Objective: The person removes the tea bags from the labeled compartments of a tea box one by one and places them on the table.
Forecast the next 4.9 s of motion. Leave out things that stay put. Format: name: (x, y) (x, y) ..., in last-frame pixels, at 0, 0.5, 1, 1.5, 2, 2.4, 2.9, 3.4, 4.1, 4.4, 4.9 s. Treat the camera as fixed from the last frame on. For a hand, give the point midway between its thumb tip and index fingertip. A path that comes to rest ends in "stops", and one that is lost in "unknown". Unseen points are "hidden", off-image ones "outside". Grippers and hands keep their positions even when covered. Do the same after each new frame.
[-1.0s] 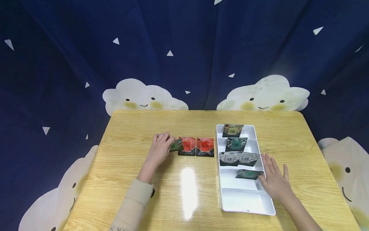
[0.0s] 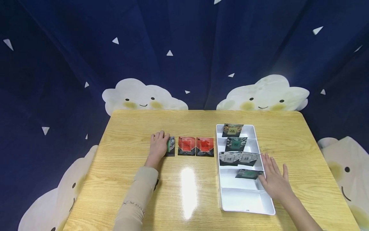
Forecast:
left hand: (169, 138) (171, 138) (171, 137) (172, 137) (173, 136) (187, 136) (215, 145) (242, 163) (254, 170) stops

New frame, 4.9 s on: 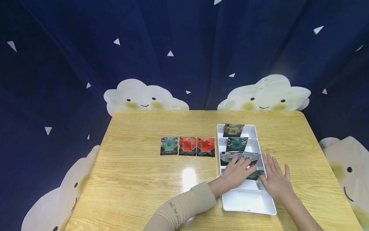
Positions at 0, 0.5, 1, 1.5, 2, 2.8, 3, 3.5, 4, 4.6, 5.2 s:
green tea bag: (254, 175) (254, 175) (251, 169) (236, 160) (210, 152) (166, 146) (159, 145) (151, 146) (154, 145) stops
left hand: (253, 169) (253, 169) (248, 165) (233, 154) (207, 146) (165, 140) (158, 139) (151, 139) (153, 137) stops

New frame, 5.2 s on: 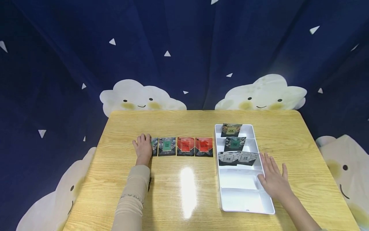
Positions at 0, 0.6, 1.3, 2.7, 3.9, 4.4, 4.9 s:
white and black tea bag: (228, 158) (228, 158) (228, 158) (228, 158) (235, 159) (233, 151) (214, 153)
left hand: (152, 138) (159, 131) (200, 136) (234, 151) (234, 151) (229, 145) (210, 146)

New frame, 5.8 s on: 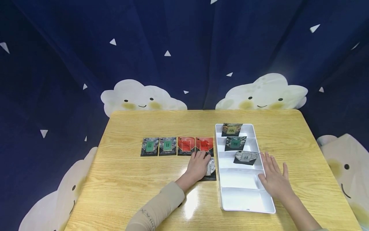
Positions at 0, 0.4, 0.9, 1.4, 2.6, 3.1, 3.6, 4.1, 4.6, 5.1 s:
left hand: (208, 160) (209, 159) (209, 157) (209, 157) (234, 150) (248, 152) (250, 150) (249, 150) (248, 151) (244, 147)

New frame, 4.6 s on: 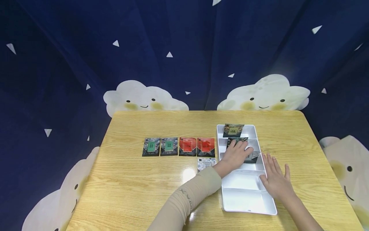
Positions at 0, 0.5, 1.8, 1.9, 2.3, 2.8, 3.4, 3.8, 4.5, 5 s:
white and black tea bag: (251, 157) (248, 153) (200, 151) (195, 153) (187, 159) (187, 167) (189, 167) (189, 167) (189, 168) (186, 166)
left hand: (250, 152) (245, 148) (197, 147) (193, 149) (188, 154) (189, 156) (189, 157) (189, 157) (190, 155) (205, 148)

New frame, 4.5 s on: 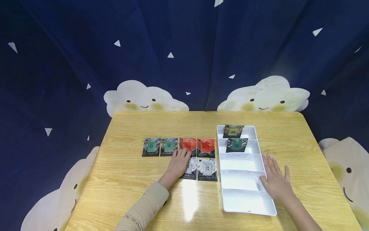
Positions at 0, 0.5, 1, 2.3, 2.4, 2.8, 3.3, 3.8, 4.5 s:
dark teal tea bag: (237, 145) (237, 145) (237, 145) (237, 145) (237, 145) (242, 144) (241, 143) (243, 143) (230, 138)
left hand: (190, 155) (205, 149) (227, 141) (240, 138) (240, 138) (239, 139) (240, 140) (239, 140) (226, 137)

